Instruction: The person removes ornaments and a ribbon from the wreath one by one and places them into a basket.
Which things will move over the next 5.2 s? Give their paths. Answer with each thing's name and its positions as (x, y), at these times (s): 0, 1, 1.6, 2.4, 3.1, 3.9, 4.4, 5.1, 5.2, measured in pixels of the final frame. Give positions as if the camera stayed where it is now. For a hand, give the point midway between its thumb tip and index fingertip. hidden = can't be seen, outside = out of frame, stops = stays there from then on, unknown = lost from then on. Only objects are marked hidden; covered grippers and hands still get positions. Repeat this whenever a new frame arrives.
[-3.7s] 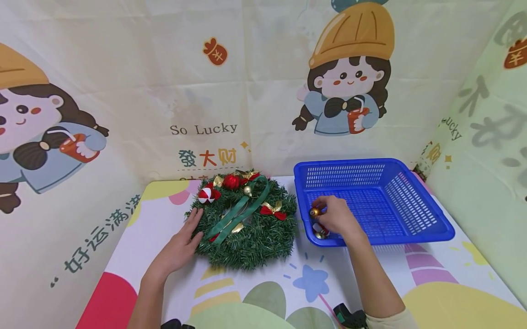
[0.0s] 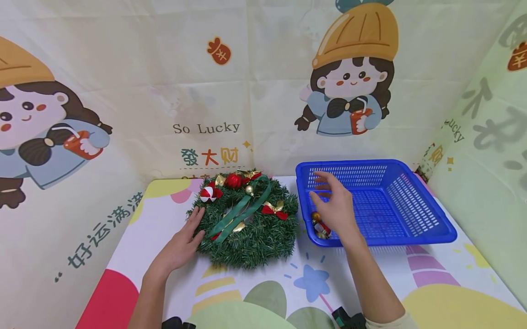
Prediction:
right hand: (312, 184) (262, 192) (249, 192) stops

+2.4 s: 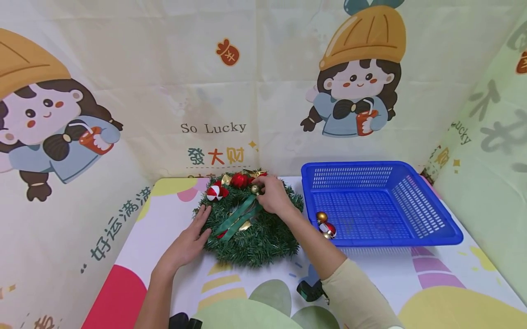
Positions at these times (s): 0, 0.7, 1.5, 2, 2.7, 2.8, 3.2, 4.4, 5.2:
small pale gold bauble: (255, 189) (255, 190) (254, 190) (254, 189) (256, 189) (257, 189) (260, 189) (279, 187) (293, 189)
right hand: (253, 190) (253, 192) (252, 192) (252, 191) (254, 191) (255, 191) (258, 192) (277, 191) (293, 194)

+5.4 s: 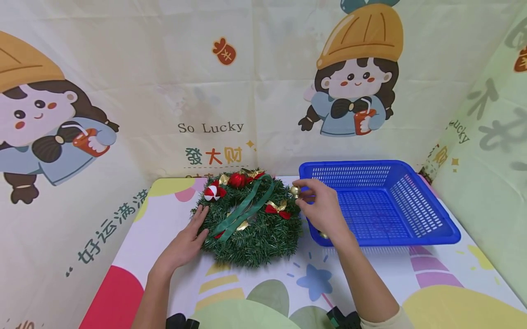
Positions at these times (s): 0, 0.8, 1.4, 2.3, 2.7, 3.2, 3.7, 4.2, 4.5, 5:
small pale gold bauble: (295, 191) (313, 192) (326, 198) (331, 215) (330, 218) stops
right hand: (295, 195) (314, 195) (326, 202) (334, 220) (335, 223) (335, 225) (334, 225) (334, 225) (335, 223) (335, 219)

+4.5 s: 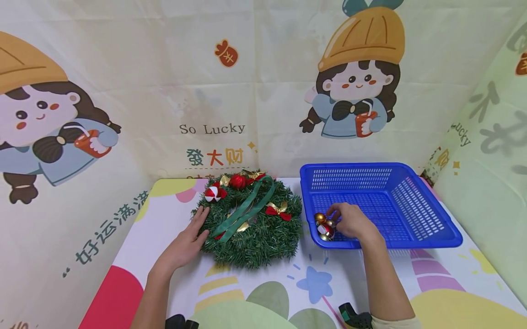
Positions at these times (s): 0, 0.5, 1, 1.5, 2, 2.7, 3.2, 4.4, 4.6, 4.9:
right hand: (336, 225) (335, 221) (333, 209) (332, 195) (327, 186) (292, 189) (265, 185) (238, 177) stops

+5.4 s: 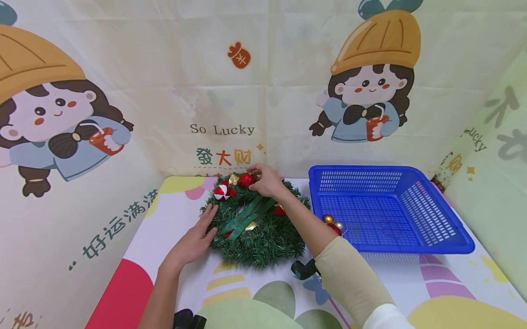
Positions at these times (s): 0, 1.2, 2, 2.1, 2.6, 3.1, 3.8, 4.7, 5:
red ribbed bauble: (245, 180) (245, 181) (244, 181) (244, 181) (245, 181) (245, 178) (250, 177) (284, 178) (293, 181)
right hand: (246, 179) (244, 180) (244, 181) (244, 181) (245, 181) (243, 177) (250, 176) (286, 178) (297, 180)

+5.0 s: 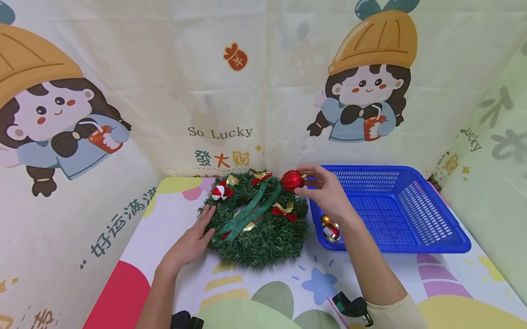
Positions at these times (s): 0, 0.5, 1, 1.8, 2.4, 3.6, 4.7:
red ribbed bauble: (291, 181) (303, 186) (313, 189) (328, 192) (336, 194) (339, 209) (335, 209)
right hand: (295, 180) (308, 186) (317, 189) (334, 192) (342, 193) (344, 209) (345, 212)

